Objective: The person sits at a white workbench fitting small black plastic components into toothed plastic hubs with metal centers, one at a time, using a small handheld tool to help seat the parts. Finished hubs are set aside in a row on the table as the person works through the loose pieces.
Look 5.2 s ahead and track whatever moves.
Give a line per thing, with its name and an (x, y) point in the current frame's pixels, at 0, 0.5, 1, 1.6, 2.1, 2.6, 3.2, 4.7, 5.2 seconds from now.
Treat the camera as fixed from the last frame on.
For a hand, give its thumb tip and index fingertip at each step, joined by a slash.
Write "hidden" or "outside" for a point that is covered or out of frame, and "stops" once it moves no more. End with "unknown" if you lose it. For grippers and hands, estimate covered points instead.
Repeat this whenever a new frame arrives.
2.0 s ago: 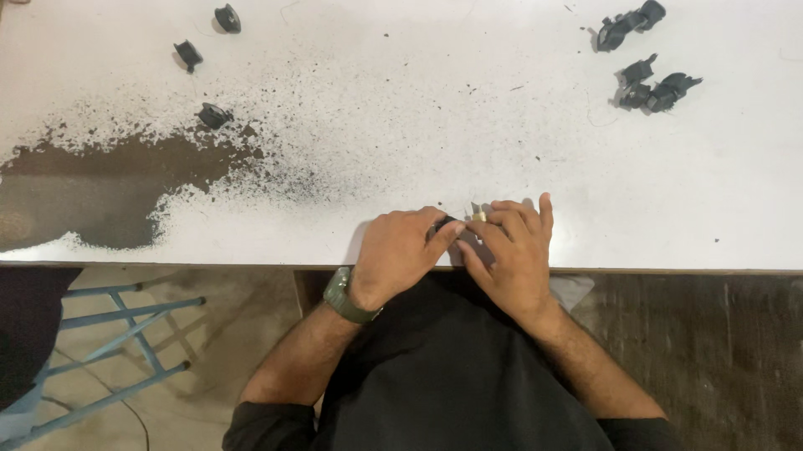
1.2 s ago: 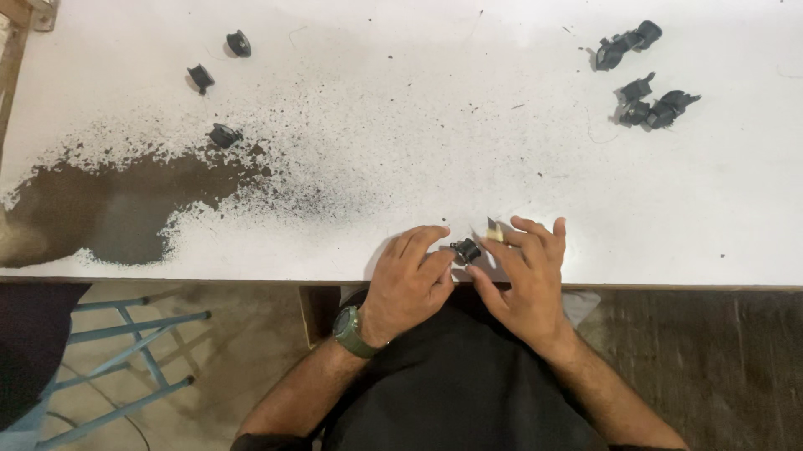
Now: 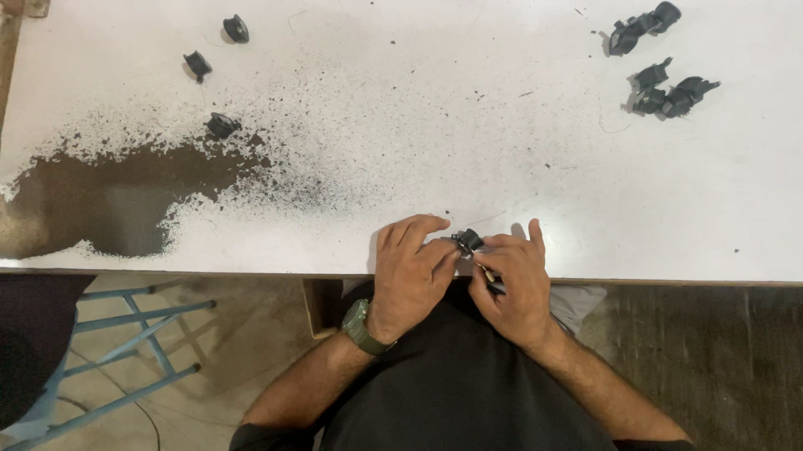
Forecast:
small blade tool with taped handle: (487, 272) (487, 276) (490, 224) (489, 232) (490, 233) (490, 233) (493, 228) (581, 217) (567, 221)
small black plastic bobbin: (468, 241) (468, 238) (471, 239) (468, 248) (474, 247) (476, 247) (474, 247) hidden (759, 156)
small black plastic bobbin: (222, 125) (222, 125) (222, 125) (222, 125) (222, 125) (222, 125) (222, 125) hidden (409, 225)
left hand: (453, 255)/(453, 246) (452, 255)/(455, 245) (455, 236)/(453, 231) (439, 232)/(438, 222) (446, 257)/(449, 254) (444, 252)/(445, 248) (450, 253)/(444, 246) (381, 74)/(349, 23) (415, 223)/(392, 149)
right hand: (479, 269)/(481, 260) (477, 262)/(472, 254) (472, 257)/(479, 230) (466, 265)/(478, 240) (468, 263)/(481, 243) (468, 263)/(482, 244) (476, 264)/(485, 239) (581, 224)/(590, 217) (567, 226)/(578, 212)

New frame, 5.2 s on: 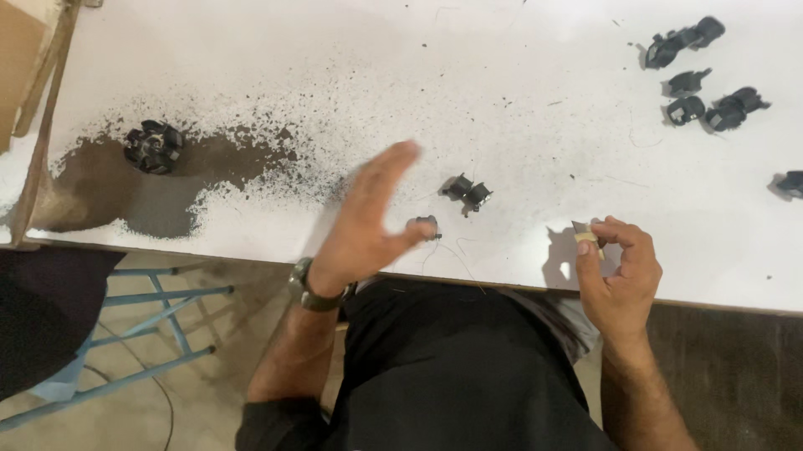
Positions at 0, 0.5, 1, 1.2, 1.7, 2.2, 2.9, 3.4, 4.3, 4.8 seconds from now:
small blade tool with taped handle: (586, 237) (525, 244) (515, 243) (518, 245) (518, 290) (517, 299) (514, 297) (512, 299) (521, 247) (519, 250)
small black plastic bobbin: (425, 228) (456, 241) (499, 261) stops
left hand: (432, 227)/(415, 153) (455, 261)/(482, 226) (483, 278)/(491, 261) (479, 273)/(477, 267) (489, 277)/(486, 267) (481, 277)/(483, 270) (480, 273)/(478, 267) (480, 273)/(482, 266) (471, 272)/(477, 264) (469, 268)/(473, 261)
right hand: (586, 242)/(598, 228) (520, 274)/(516, 253) (498, 280)/(510, 251) (496, 280)/(513, 256) (511, 288)/(518, 284) (503, 287)/(508, 281) (505, 286)/(509, 283) (502, 283)/(500, 279) (494, 278)/(508, 255) (493, 280)/(507, 257)

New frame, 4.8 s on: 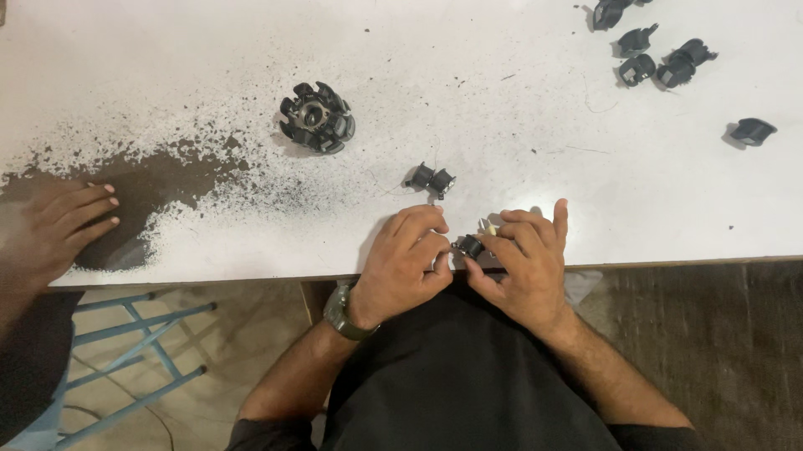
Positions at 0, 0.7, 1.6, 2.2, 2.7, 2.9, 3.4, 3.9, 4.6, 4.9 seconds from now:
small blade tool with taped handle: (491, 229) (490, 226) (483, 278) (502, 265) (511, 212) (489, 220) (484, 231) (487, 230) (493, 281) (486, 283)
small black plastic bobbin: (469, 247) (467, 248) (465, 253) (482, 228) (614, 111) stops
small black plastic bobbin: (440, 182) (440, 182) (440, 182) (440, 182) (452, 204) (469, 250) (464, 250) stops
left hand: (442, 256)/(445, 248) (446, 255)/(440, 246) (450, 262)/(443, 255) (451, 254)/(443, 238) (442, 216)/(451, 188) (454, 262)/(469, 226) (467, 262)/(459, 246) (441, 270)/(435, 259) (452, 264)/(450, 259) (448, 261)/(447, 258)
right hand: (469, 262)/(480, 238) (470, 264)/(480, 236) (472, 273)/(478, 265) (492, 249)/(493, 239) (508, 241)/(500, 224) (472, 264)/(478, 230) (468, 267)/(474, 241) (465, 263)/(478, 239) (482, 279)/(486, 269) (472, 277)/(476, 270)

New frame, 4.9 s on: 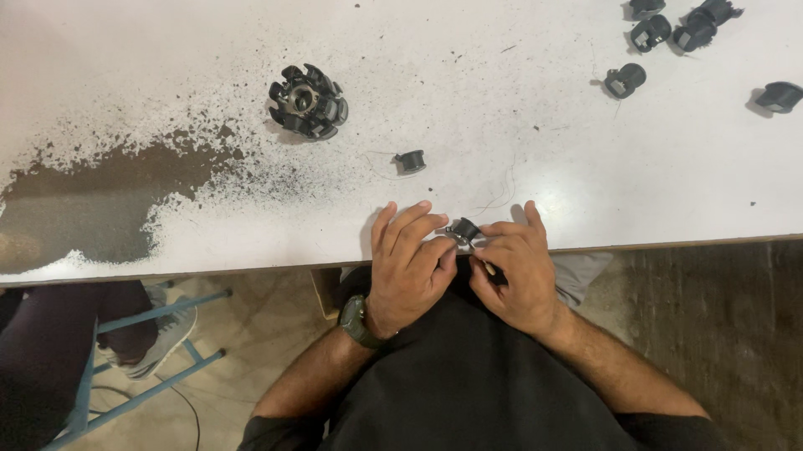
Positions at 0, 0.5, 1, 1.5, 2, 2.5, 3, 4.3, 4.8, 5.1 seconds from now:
small blade tool with taped handle: (489, 267) (485, 269) (484, 268) (480, 269) (485, 269) (492, 212) (489, 216) stops
left hand: (450, 246)/(448, 243) (455, 250)/(454, 244) (450, 243)/(446, 234) (450, 244)/(446, 235) (453, 247)/(450, 239) (453, 224)/(448, 219) (439, 225)/(436, 224) (451, 250)/(449, 245) (441, 248)/(438, 246) (450, 257)/(447, 255)
right hand: (476, 261)/(479, 254) (471, 262)/(474, 253) (470, 261)/(474, 253) (471, 263)/(473, 261) (472, 254)/(472, 254) (471, 249)/(483, 222) (466, 248)/(475, 227) (466, 257)/(478, 233) stops

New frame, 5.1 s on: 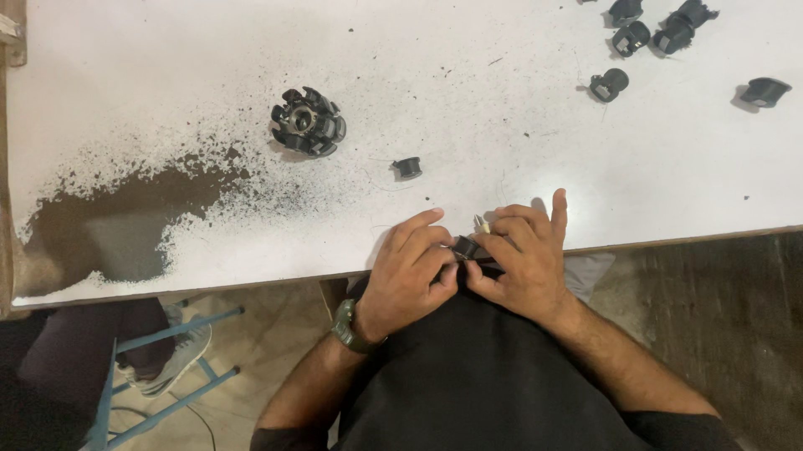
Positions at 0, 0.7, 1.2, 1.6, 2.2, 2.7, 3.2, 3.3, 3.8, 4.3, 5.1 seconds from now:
small blade tool with taped handle: (483, 225) (488, 223) (490, 261) (495, 273) (596, 170) (476, 207) (480, 199) (481, 202) (498, 238) (485, 247) (487, 254)
small black plastic bobbin: (464, 248) (465, 245) (467, 242) (468, 244) (569, 127) stops
small black plastic bobbin: (408, 167) (408, 167) (408, 167) (408, 167) (408, 167) (454, 228) (462, 225) stops
left hand: (451, 263)/(447, 261) (446, 247)/(437, 242) (458, 254)/(444, 251) (463, 256)/(451, 253) (428, 186)/(412, 142) (458, 241)/(459, 234) (455, 257)/(455, 243) (451, 253)/(452, 237) (453, 246)/(452, 238) (455, 249)/(452, 239) (455, 252)/(456, 244)
right hand: (467, 263)/(477, 241) (474, 260)/(480, 235) (484, 265)/(491, 259) (480, 263)/(483, 257) (594, 178)/(596, 174) (475, 242)/(475, 221) (470, 246)/(471, 213) (469, 243)/(472, 213) (483, 250)/(487, 248) (494, 248)/(495, 241) (482, 254)/(484, 252)

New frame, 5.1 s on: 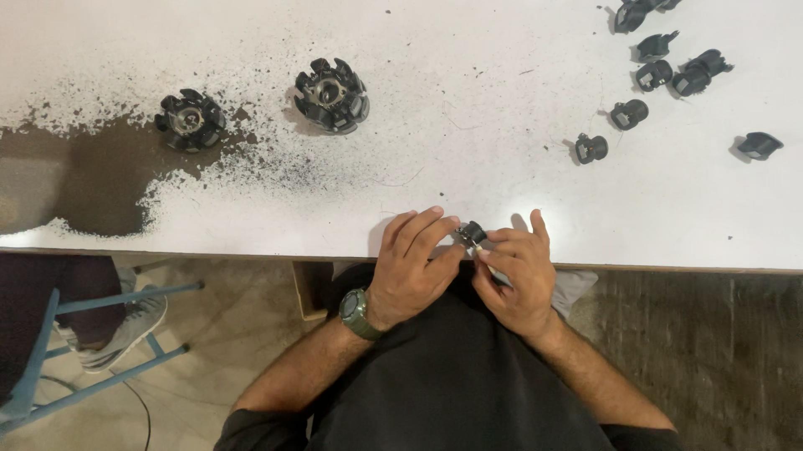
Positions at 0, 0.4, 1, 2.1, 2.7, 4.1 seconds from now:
small blade tool with taped handle: (486, 261) (483, 262) (476, 256) (476, 250) (489, 217) (481, 226)
left hand: (455, 254)/(459, 247) (461, 246)/(460, 238) (454, 247)/(453, 239) (444, 246)/(441, 236) (458, 234)/(457, 224) (450, 249)/(454, 236)
right hand: (480, 259)/(484, 257) (479, 259)/(484, 258) (476, 260)/(480, 263) (480, 258)/(480, 253) (471, 252)/(481, 225) (468, 260)/(478, 237)

